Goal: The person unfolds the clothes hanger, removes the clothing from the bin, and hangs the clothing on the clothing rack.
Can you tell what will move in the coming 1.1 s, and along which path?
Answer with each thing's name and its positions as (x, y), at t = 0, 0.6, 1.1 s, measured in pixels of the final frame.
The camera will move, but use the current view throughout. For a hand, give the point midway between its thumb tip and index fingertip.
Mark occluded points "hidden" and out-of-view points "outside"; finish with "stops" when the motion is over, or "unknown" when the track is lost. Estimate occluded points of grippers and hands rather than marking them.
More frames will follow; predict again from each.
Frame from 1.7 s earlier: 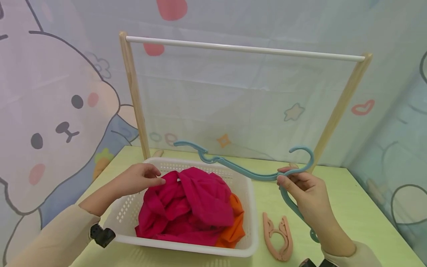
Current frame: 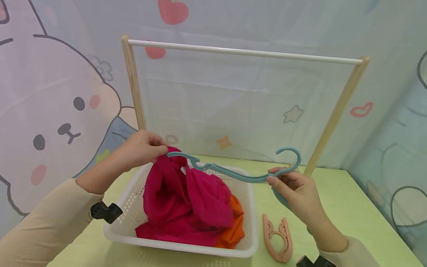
teal folding clothes hanger: (270, 176) (256, 176) (253, 158)
left hand: (170, 150) (187, 147) (209, 137)
right hand: (264, 174) (252, 173) (248, 159)

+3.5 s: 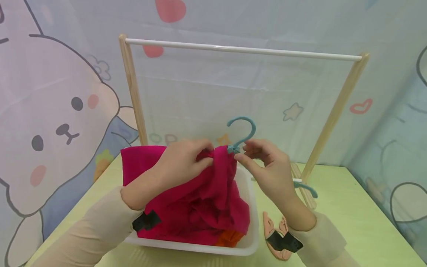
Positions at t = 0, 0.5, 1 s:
teal folding clothes hanger: (232, 150) (223, 129) (217, 128)
magenta T-shirt: (193, 199) (193, 188) (189, 188)
left hand: (212, 156) (204, 141) (200, 140)
right hand: (237, 152) (233, 178) (236, 189)

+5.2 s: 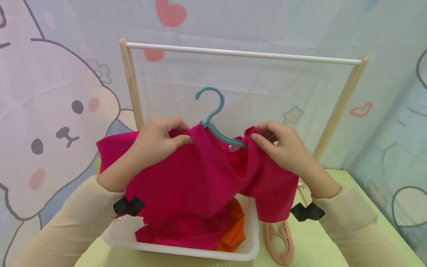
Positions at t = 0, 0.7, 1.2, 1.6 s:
teal folding clothes hanger: hidden (202, 122) (205, 130) (217, 120)

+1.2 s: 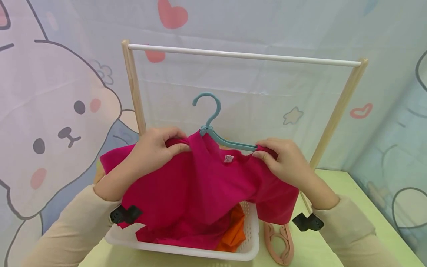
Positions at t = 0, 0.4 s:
teal folding clothes hanger: (206, 130) (218, 121)
left hand: (189, 146) (178, 143)
right hand: (251, 152) (259, 147)

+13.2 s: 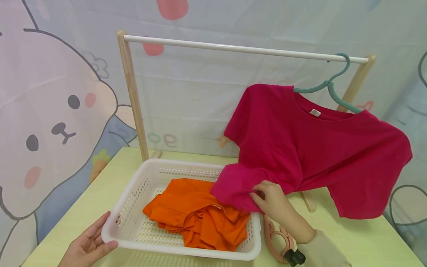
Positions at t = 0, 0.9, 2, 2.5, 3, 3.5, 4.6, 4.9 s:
magenta T-shirt: (304, 149) (317, 147) (312, 148) stops
right hand: (247, 190) (281, 148) (271, 167) (285, 190) (283, 214) (279, 227) (282, 232) (283, 233)

